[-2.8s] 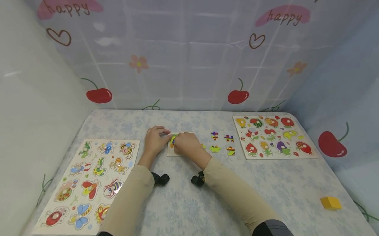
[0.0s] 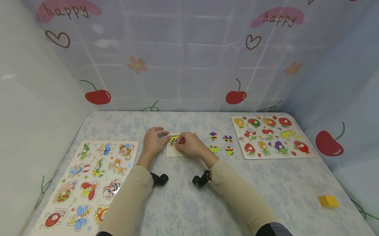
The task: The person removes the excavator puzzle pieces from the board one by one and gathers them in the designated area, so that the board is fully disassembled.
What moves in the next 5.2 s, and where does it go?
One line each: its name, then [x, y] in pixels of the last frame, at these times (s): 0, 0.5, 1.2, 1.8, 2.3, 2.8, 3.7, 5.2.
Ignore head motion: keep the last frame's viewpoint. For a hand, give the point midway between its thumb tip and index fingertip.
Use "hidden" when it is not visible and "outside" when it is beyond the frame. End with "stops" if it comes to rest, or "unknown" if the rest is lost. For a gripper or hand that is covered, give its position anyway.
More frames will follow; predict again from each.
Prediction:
yellow and green jigsaw piece: [175, 142] [180, 139] [202, 133] [201, 135] [200, 136] hidden hidden [201, 136]
green and blue corner jigsaw piece: hidden hidden [188, 138] [188, 138] [188, 138] [188, 139] [188, 139] [222, 125]
left hand: [171, 135] [171, 135] [171, 135] [181, 141] stops
right hand: [178, 145] [185, 140] [204, 132] [203, 133] [202, 136] [189, 141] [188, 140] [222, 124]

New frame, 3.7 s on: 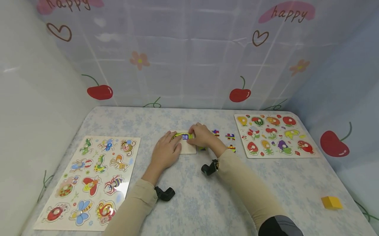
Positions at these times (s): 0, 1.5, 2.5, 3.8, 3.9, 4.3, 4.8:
green and blue corner jigsaw piece: [190, 136] [225, 123] [230, 125] stops
green jigsaw piece with blue window: [183, 136] [183, 136] [183, 136] [181, 137] [181, 136] [182, 136] [191, 129]
right hand: [190, 137] [225, 122] [231, 124] [184, 137] [184, 137] [184, 137] [194, 130]

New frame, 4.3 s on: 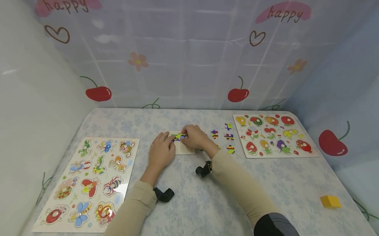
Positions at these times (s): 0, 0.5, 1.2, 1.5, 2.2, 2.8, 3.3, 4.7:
green jigsaw piece with blue window: [181, 137] [190, 130] [215, 123] [215, 123] [215, 124] [215, 125] [215, 125] hidden
green corner jigsaw piece with excavator arm: [174, 137] [174, 137] [174, 137] [174, 137] [174, 137] [174, 137] [173, 137] [199, 122]
right hand: [183, 137] [193, 130] [217, 122] [218, 122] [212, 122] [182, 132] [175, 136] [198, 121]

